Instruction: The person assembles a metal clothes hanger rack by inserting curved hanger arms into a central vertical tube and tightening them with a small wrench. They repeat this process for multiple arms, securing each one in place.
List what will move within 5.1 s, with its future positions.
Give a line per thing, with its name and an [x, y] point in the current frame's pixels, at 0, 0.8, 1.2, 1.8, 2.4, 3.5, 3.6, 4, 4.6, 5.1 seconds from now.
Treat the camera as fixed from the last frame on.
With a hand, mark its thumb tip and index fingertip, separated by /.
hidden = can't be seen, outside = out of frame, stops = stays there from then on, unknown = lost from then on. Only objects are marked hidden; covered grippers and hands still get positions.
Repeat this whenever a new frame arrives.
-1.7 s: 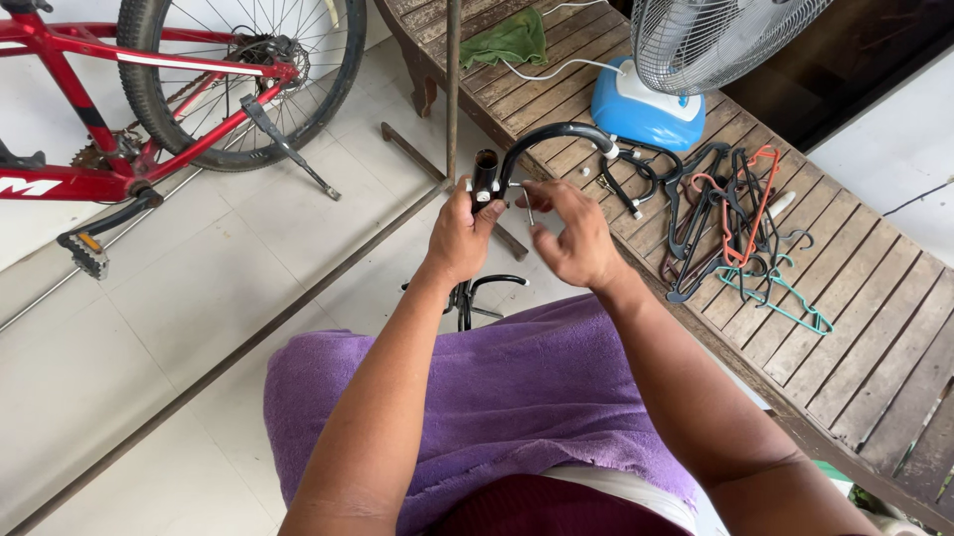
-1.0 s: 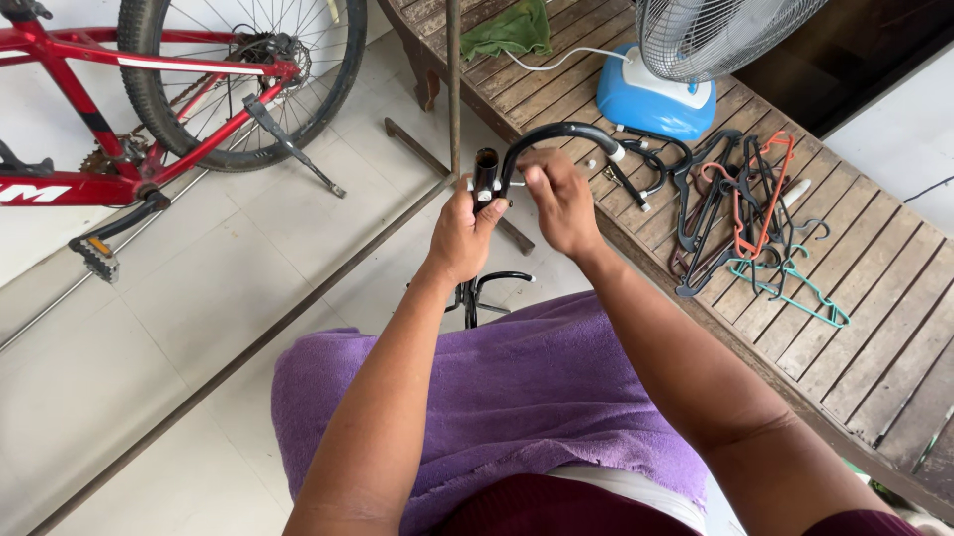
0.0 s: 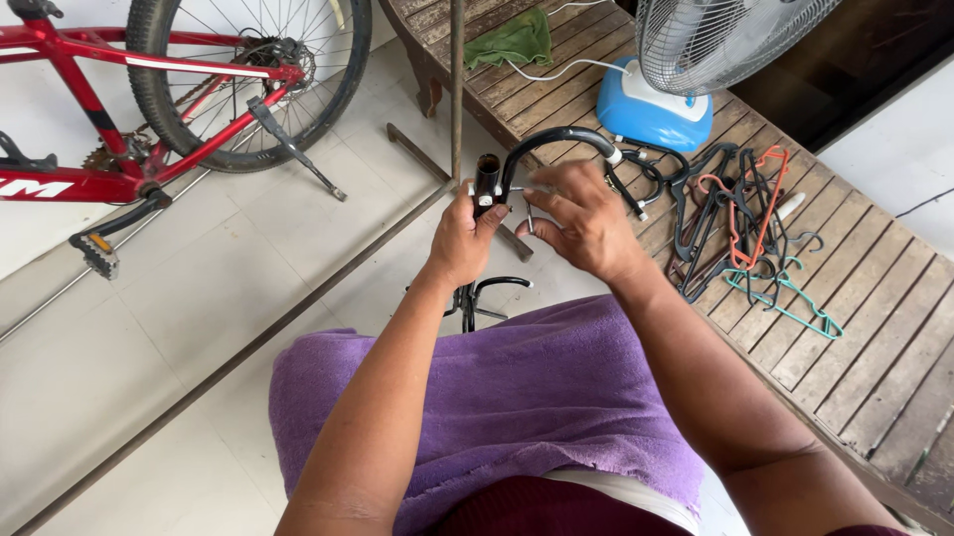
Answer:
small silver hex key: [529, 210] [524, 190] [532, 193] [534, 207] [528, 217] [523, 206] [523, 206] [520, 206] [522, 203] [522, 220]
right hand: [522, 231]/[533, 197] [522, 187]/[528, 187] [533, 181]/[543, 188] [521, 210]/[538, 209] [522, 214]/[534, 216] [515, 202]/[529, 208] [515, 200]/[530, 205] [523, 189]/[517, 188] [525, 186]/[539, 200] [524, 242]/[517, 247]

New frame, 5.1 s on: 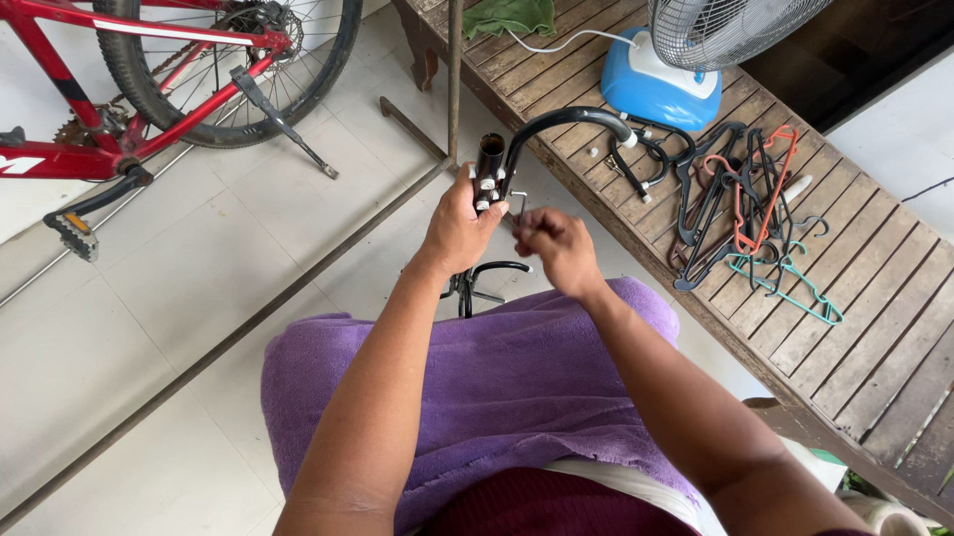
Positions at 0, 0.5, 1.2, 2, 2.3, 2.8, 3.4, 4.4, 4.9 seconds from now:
small silver hex key: [523, 204] [522, 185] [521, 209] [512, 195] [522, 211] [518, 186] [519, 195] [521, 212] [517, 181]
right hand: [526, 227]/[518, 233] [522, 156]/[532, 155] [514, 242]/[525, 229] [522, 185]/[518, 208] [518, 247]/[525, 245] [516, 153]/[520, 163] [512, 200]/[519, 181] [517, 233]/[524, 192] [506, 183]/[530, 203]

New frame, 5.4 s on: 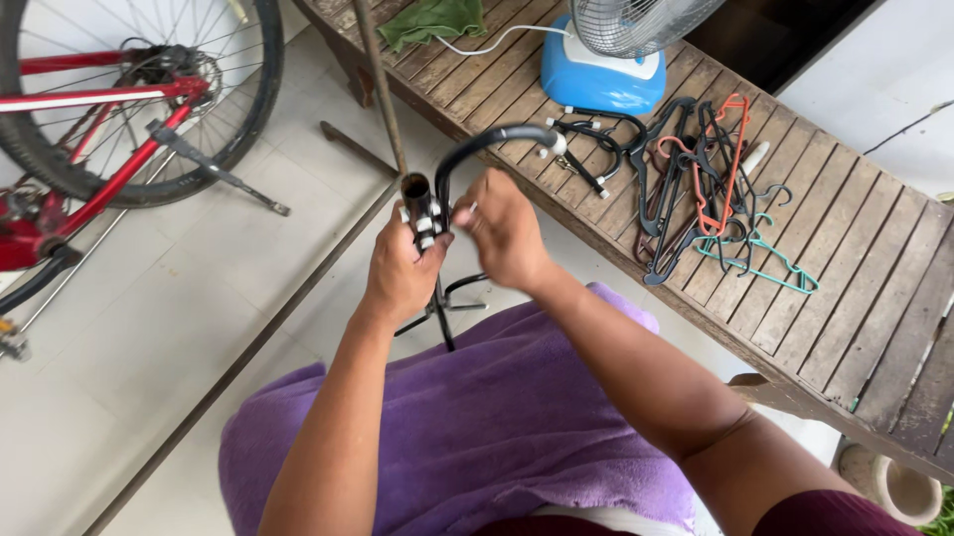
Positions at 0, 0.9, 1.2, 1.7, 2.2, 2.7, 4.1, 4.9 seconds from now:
black metal rack pole with hooks: [425, 226] [495, 186] [489, 187] [489, 186] [482, 188] [477, 187] [397, 252] [398, 254]
curved black hanger arm with white tip: [629, 119] [629, 119] [629, 119] [629, 119] [629, 119] [638, 121] [490, 149] [431, 186]
left hand: [450, 237]/[431, 215] [513, 185]/[497, 165] [513, 187]/[501, 171] [515, 181]/[502, 173] [514, 182]/[504, 176] [511, 183]/[499, 172] [431, 262]/[395, 204] [444, 258]/[421, 229]
right hand: [457, 218]/[463, 219] [561, 181]/[566, 177] [566, 171]/[569, 173] [582, 185]/[575, 176] [582, 190]/[583, 190] [627, 156]/[619, 175] [553, 141]/[584, 139] [489, 186]/[515, 171]

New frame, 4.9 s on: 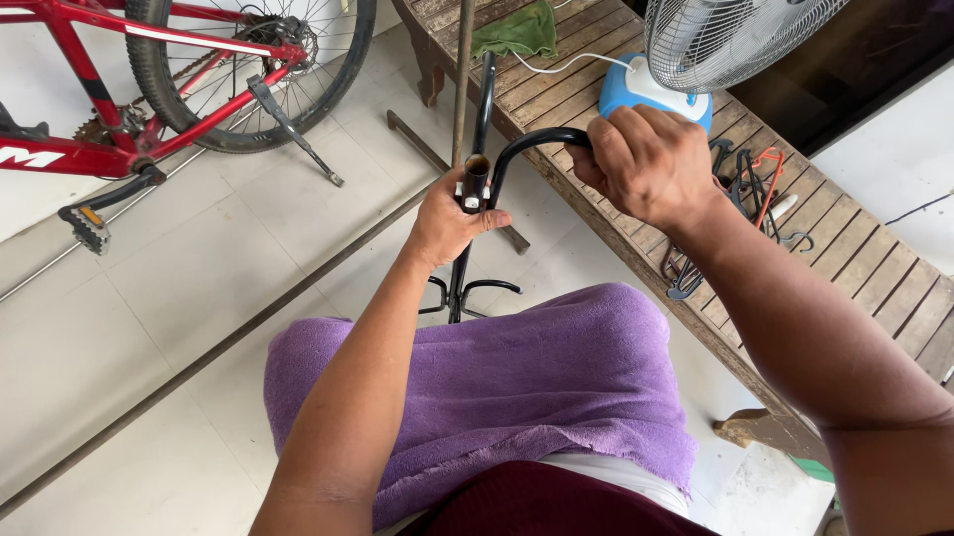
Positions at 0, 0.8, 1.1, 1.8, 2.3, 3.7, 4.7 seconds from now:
small silver hex key: hidden hidden [570, 219] [539, 192] stops
curved black hanger arm with white tip: [525, 141] [548, 131] [551, 126] [546, 135] [542, 136] [542, 152] [539, 153]
left hand: [510, 217]/[492, 192] [525, 216]/[502, 203] [525, 223]/[498, 205] [522, 225]/[512, 201] [519, 231]/[506, 205] [514, 224]/[495, 204] [505, 217]/[491, 195]
right hand: [575, 148]/[602, 135] [607, 224]/[578, 227] [558, 221]/[546, 221] [532, 181]/[521, 194] [526, 181]/[516, 191] [516, 192]/[516, 204] [507, 195]/[511, 203]

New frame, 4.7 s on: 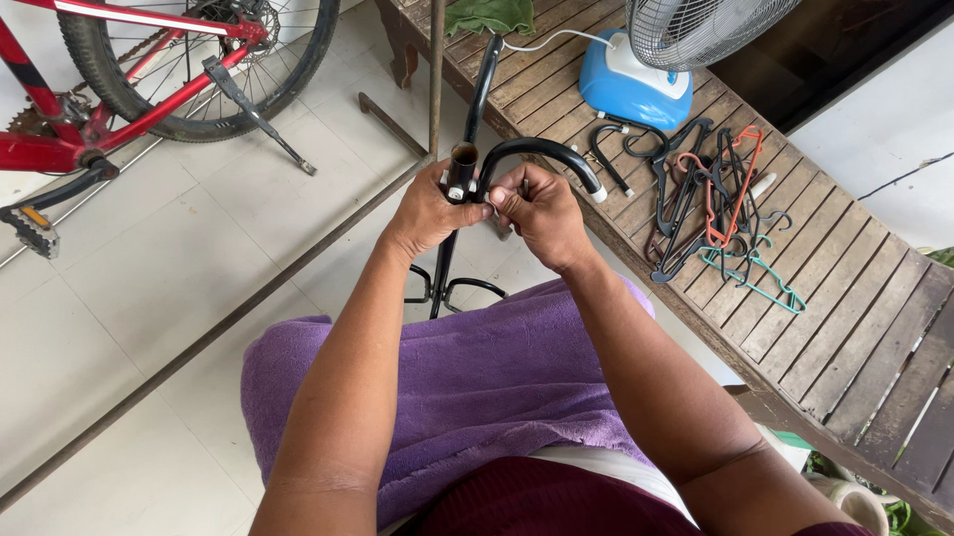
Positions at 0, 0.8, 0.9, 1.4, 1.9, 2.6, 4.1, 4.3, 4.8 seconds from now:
black metal rack pole with hooks: [458, 198] [460, 200] [462, 200] [460, 200] [462, 200] [461, 201] [433, 190] [438, 192] [436, 206]
small silver hex key: [523, 186] [525, 185] [527, 186] [520, 189] [520, 191] hidden [511, 269] [510, 277] [502, 278]
curved black hanger arm with white tip: [525, 144] [537, 141] [538, 140] [532, 140] [536, 145] [532, 145] [490, 96] [495, 91] [508, 127]
left hand: [491, 212]/[476, 190] [498, 219]/[483, 190] [500, 220]/[482, 193] [496, 220]/[485, 192] [500, 221]/[484, 195] [495, 217]/[484, 193] [468, 182]/[449, 173] [474, 193]/[453, 177] [470, 213]/[450, 198]
right hand: [492, 190]/[497, 198] [501, 183]/[504, 202] [499, 185]/[505, 203] [493, 189]/[501, 199] [494, 191]/[499, 201] [503, 193]/[500, 198] [504, 281]/[491, 275] [504, 284]/[491, 282] [506, 293]/[492, 282]

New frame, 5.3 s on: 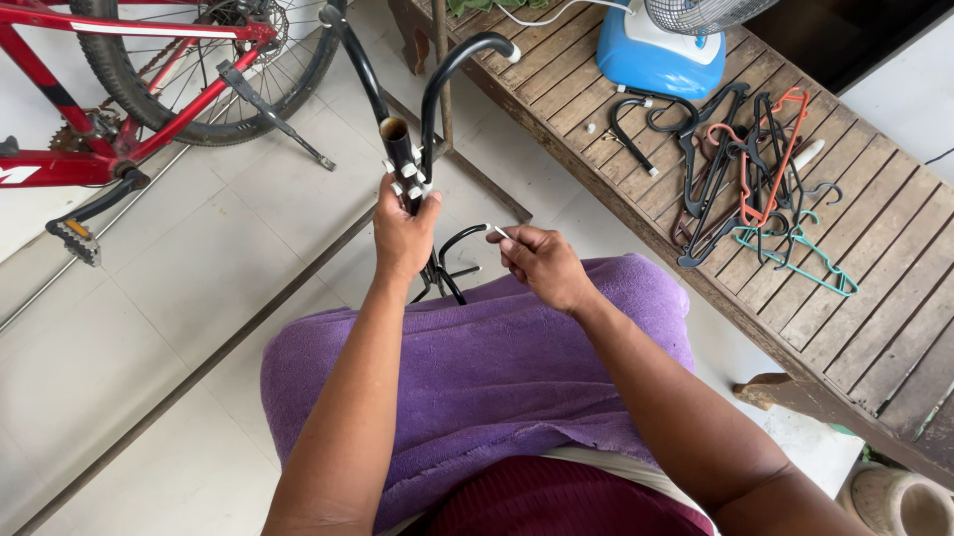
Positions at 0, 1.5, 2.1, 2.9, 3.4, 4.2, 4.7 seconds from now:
black metal rack pole with hooks: [410, 182] [411, 170] [421, 171] [431, 180] stops
small silver hex key: [502, 234] [470, 161] [454, 172] [463, 180] [462, 182] [466, 184] [488, 189]
curved black hanger arm with white tip: [452, 61] [463, 65] [484, 72] [501, 106] [500, 102] [505, 114] [510, 106]
left hand: [438, 194]/[419, 179] [446, 178]/[417, 163] [457, 190]/[432, 167] [465, 204]/[440, 172] stops
right hand: [504, 243]/[491, 246] [466, 166]/[474, 165] [452, 173]/[457, 170] [460, 185]/[469, 182] [456, 184]/[467, 183] [463, 187]/[479, 201] [464, 192]/[474, 181]

